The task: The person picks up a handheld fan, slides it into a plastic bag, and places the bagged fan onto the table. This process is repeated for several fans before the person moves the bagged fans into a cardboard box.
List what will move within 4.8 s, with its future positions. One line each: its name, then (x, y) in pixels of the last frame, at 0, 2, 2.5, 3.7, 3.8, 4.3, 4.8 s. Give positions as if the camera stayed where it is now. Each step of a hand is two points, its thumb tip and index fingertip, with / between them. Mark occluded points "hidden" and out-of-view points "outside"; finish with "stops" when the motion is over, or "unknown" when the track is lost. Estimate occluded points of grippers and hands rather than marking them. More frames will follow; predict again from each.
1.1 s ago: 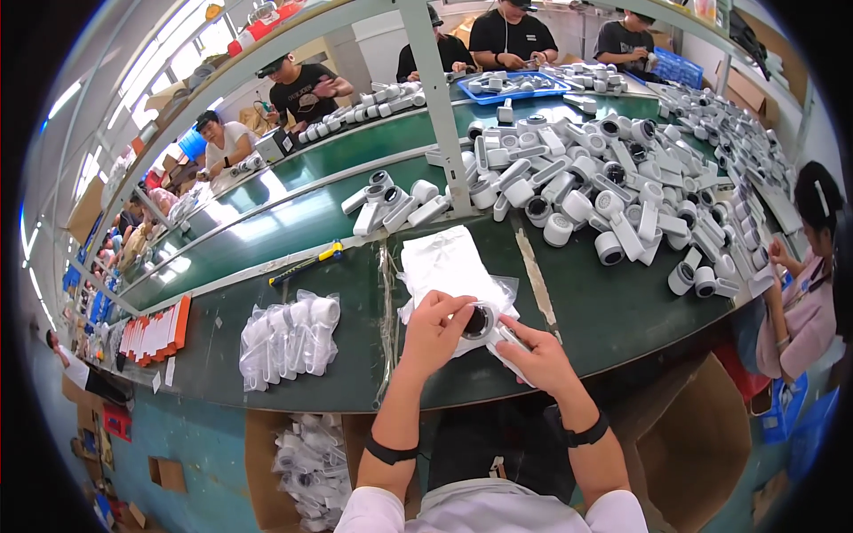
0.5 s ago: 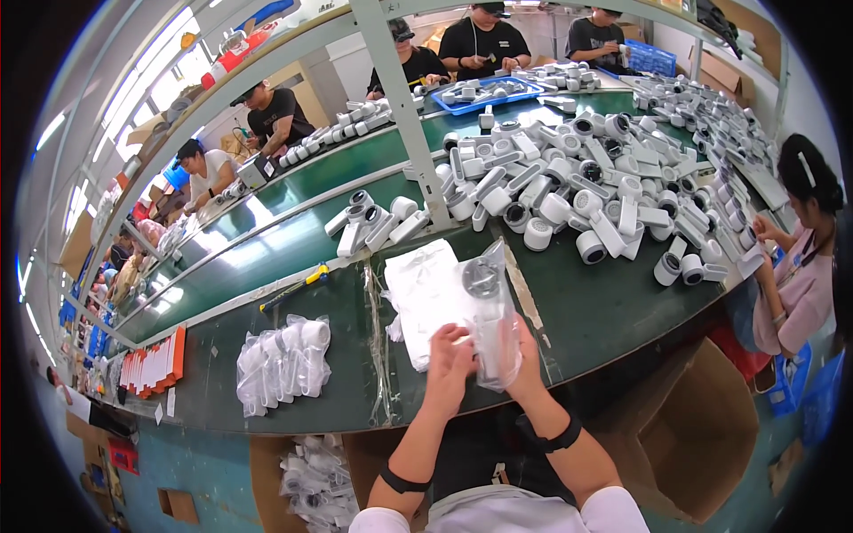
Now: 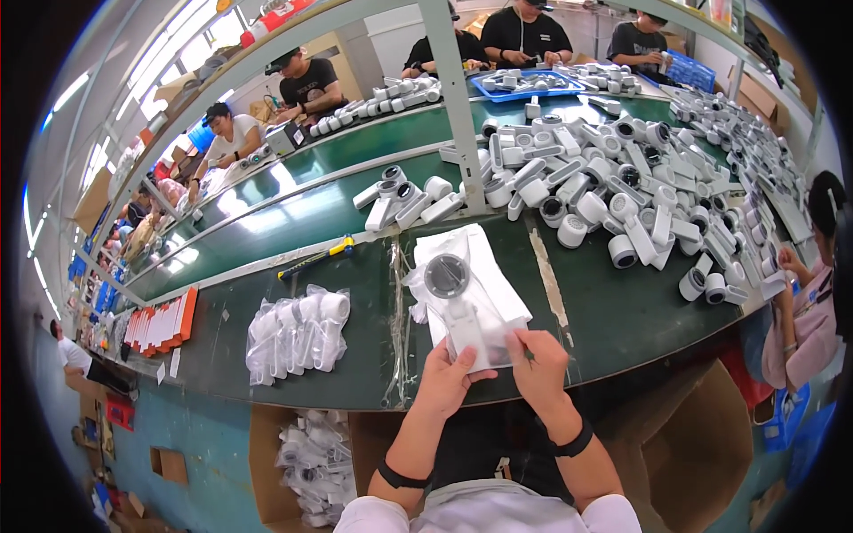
white handheld fan: (457, 306) (330, 326) stops
clear plastic bag: (465, 309) (330, 327) stops
bunch of bagged white fans: (269, 341) (260, 340) (261, 344) (270, 465) (294, 469) (306, 467) hidden
left hand: (470, 345)/(474, 328) (282, 353)/(251, 342) (282, 355)/(258, 355) (297, 481)/(276, 487) (321, 494)/(300, 498) (336, 481)/(324, 472) (341, 345)/(307, 329)
right hand: (509, 339)/(513, 333) (504, 368)/(508, 367) unknown

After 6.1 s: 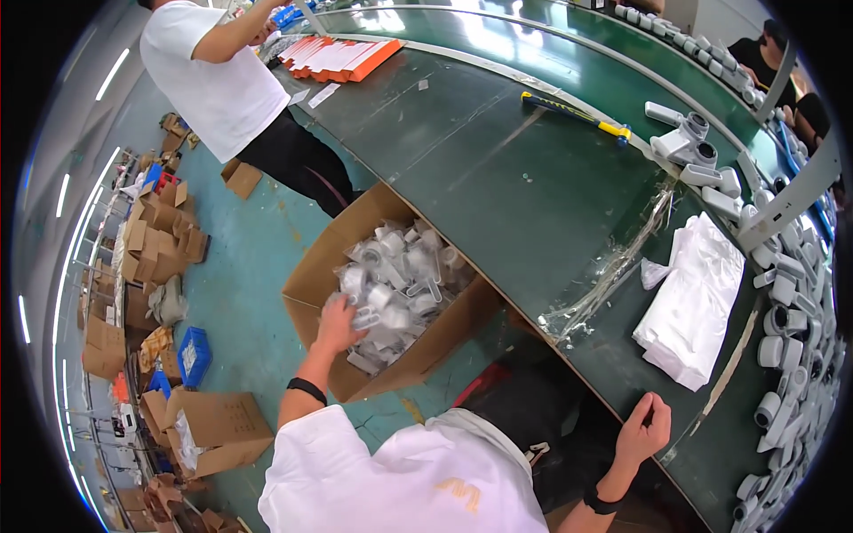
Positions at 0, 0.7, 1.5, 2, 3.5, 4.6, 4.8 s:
white handheld fan: (787, 403) (787, 403) (787, 403) (786, 399) (693, 408) stops
left hand: (365, 330)/(356, 308) (413, 286)/(425, 273) (583, 285)/(579, 284) (591, 288)/(588, 283) (665, 348)/(675, 338) (687, 320)/(691, 314) (684, 323)/(687, 317)
right hand: (650, 396)/(651, 395) (648, 394)/(649, 396) (769, 425)/(785, 434) (768, 428)/(773, 418) (664, 416)/(677, 403) stops

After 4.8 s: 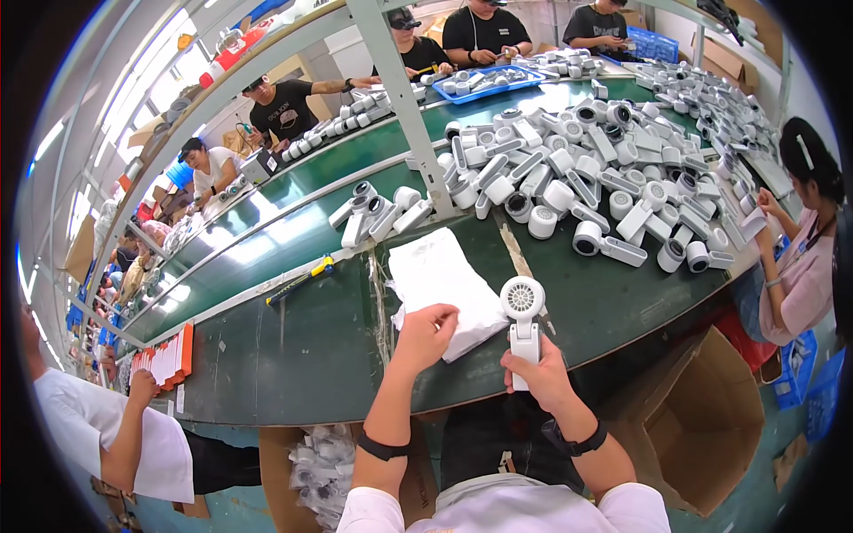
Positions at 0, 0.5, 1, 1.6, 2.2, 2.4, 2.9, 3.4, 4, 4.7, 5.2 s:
white handheld fan: (522, 325) (507, 277) (525, 314) (482, 341) (486, 297) (503, 300) (438, 319) (286, 359) stops
clear plastic bag: hidden (448, 313) (449, 320) (439, 325) (477, 309) (497, 310) (436, 327) (287, 361) stops
white handheld fan: (604, 244) (604, 244) (604, 244) (604, 244) (604, 244) (604, 244) (604, 244) (604, 244) (602, 248) (500, 368) (489, 353)
left hand: (446, 313)/(447, 307) (443, 309)/(448, 306) (451, 302)/(454, 302) (455, 318)/(458, 317) (498, 360)/(495, 353) (501, 351)/(495, 331) (443, 340)/(450, 321) (292, 379)/(282, 379) (441, 344)/(427, 328) (458, 318)/(453, 312) (459, 326)/(454, 316)
right hand: (504, 358)/(509, 340) (476, 312)/(489, 299) (518, 353)/(522, 327) (497, 361)/(484, 322) (495, 314)/(510, 286) (522, 309)/(518, 295) (487, 329)/(490, 315) (506, 357)/(506, 348) (619, 265)/(622, 248) (525, 383)/(519, 337) (517, 360)/(506, 308)

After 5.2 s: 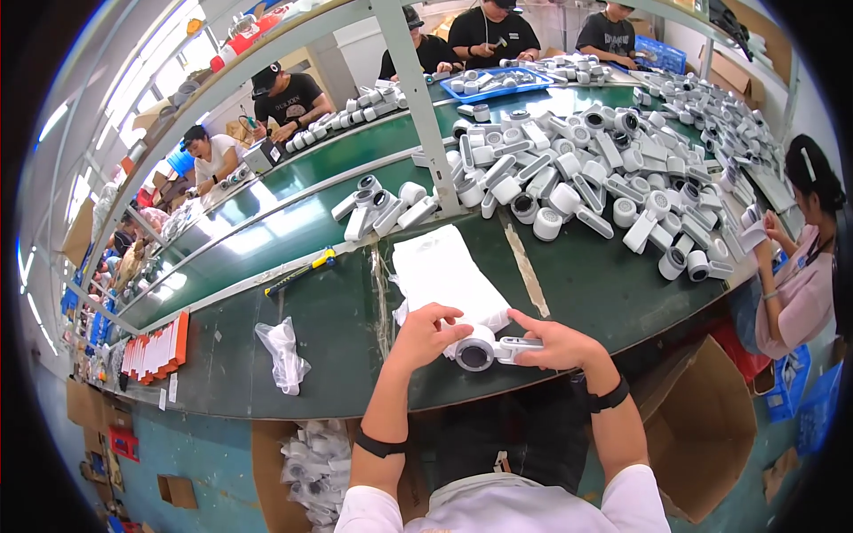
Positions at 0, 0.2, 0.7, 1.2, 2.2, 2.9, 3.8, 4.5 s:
white handheld fan: (494, 350) (499, 350) (490, 347) (485, 321) (481, 326) (478, 316) (466, 306) (478, 301)
clear plastic bag: (456, 317) (462, 316) (458, 314) (460, 316) (457, 314) (456, 308) (453, 299) (468, 287)
left hand: (465, 323)/(459, 313) (471, 332)/(469, 325) (461, 323)/(463, 318) (445, 314)/(447, 308) (438, 301)/(441, 298) (442, 306)/(446, 301) (466, 328)/(469, 326) (470, 325)/(455, 303)
right hand: (521, 360)/(512, 307) (524, 360)/(515, 309) (513, 355)/(504, 304) (502, 342)/(491, 314) (502, 344)/(491, 308) (492, 335)/(481, 308) (484, 329)/(488, 276) (487, 314)/(484, 300)

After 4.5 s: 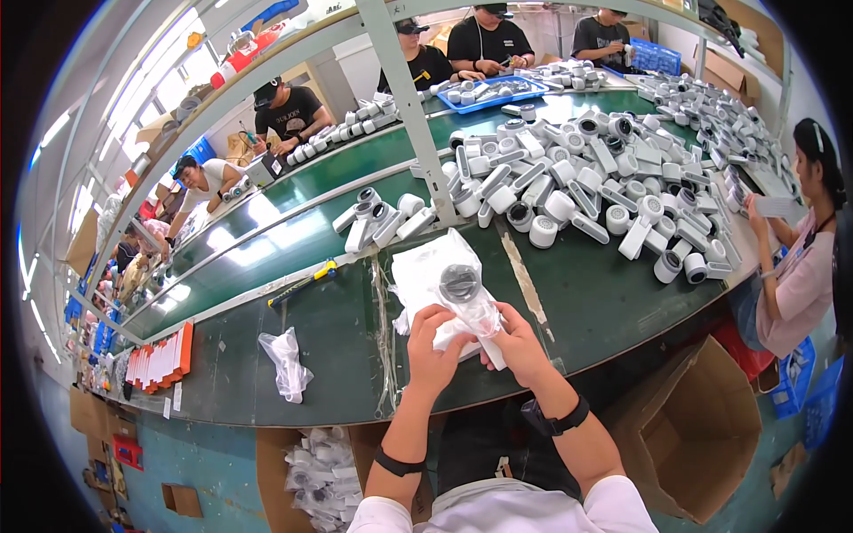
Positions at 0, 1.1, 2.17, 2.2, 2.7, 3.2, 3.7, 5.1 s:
white handheld fan: (473, 309) (418, 318) (303, 354) stops
clear plastic bag: (462, 296) (423, 322) (306, 356) stops
white handheld fan: (574, 217) (574, 217) (574, 217) (574, 217) (569, 215) (548, 297) (515, 289) (488, 328)
left hand: (466, 333)/(451, 312) (435, 351)/(434, 334) (456, 356)/(446, 339) (461, 355)/(451, 338) (468, 353)/(460, 341) (456, 324)/(453, 321) (448, 312)/(451, 309) (465, 333)/(465, 327)
right hand: (483, 322)/(480, 309) (481, 334)/(481, 329) (597, 256)/(607, 238) (594, 252)/(604, 231) (582, 239)/(587, 228) (525, 330)/(535, 308) (489, 317)/(499, 305) (492, 344)/(496, 313)

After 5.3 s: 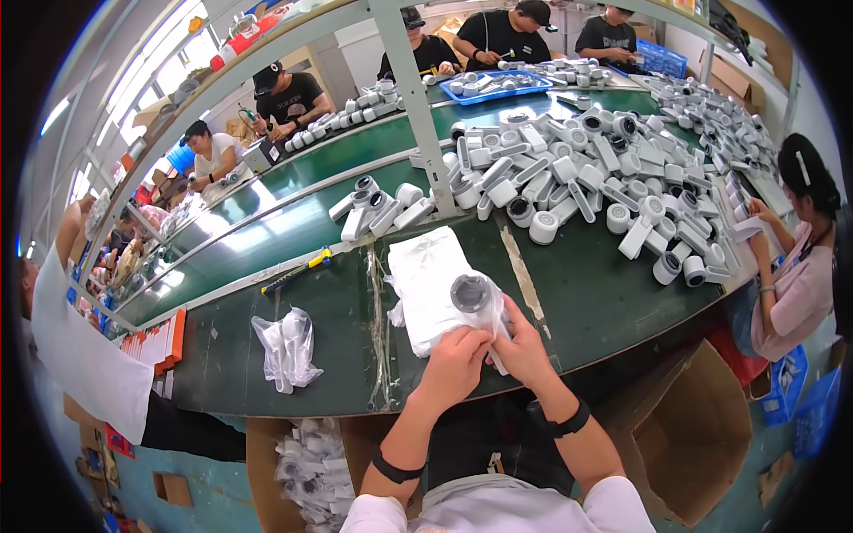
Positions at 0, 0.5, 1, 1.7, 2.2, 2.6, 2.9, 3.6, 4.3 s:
white handheld fan: (482, 317) (471, 320) (356, 322) (316, 334) stops
clear plastic bag: (477, 310) (473, 320) (357, 325) (317, 336) stops
white handheld fan: (642, 225) (642, 225) (642, 225) (642, 225) (642, 223) (646, 218) (568, 305) (471, 338) (483, 317)
left hand: (487, 346)/(488, 339) (463, 340)/(460, 320) (367, 350)/(360, 345) (401, 351)/(384, 333) (458, 344)/(451, 328) (451, 326)/(448, 321) (449, 315)/(448, 309) (442, 316)/(446, 311) (463, 338)/(463, 326)
right hand: (486, 329)/(497, 299) (480, 333)/(481, 311) (458, 383)/(457, 369) (562, 309)/(565, 299) (619, 233)/(655, 226) (634, 240)/(648, 232) (565, 341)/(555, 312) (489, 355)/(480, 304) (483, 332)/(487, 308)

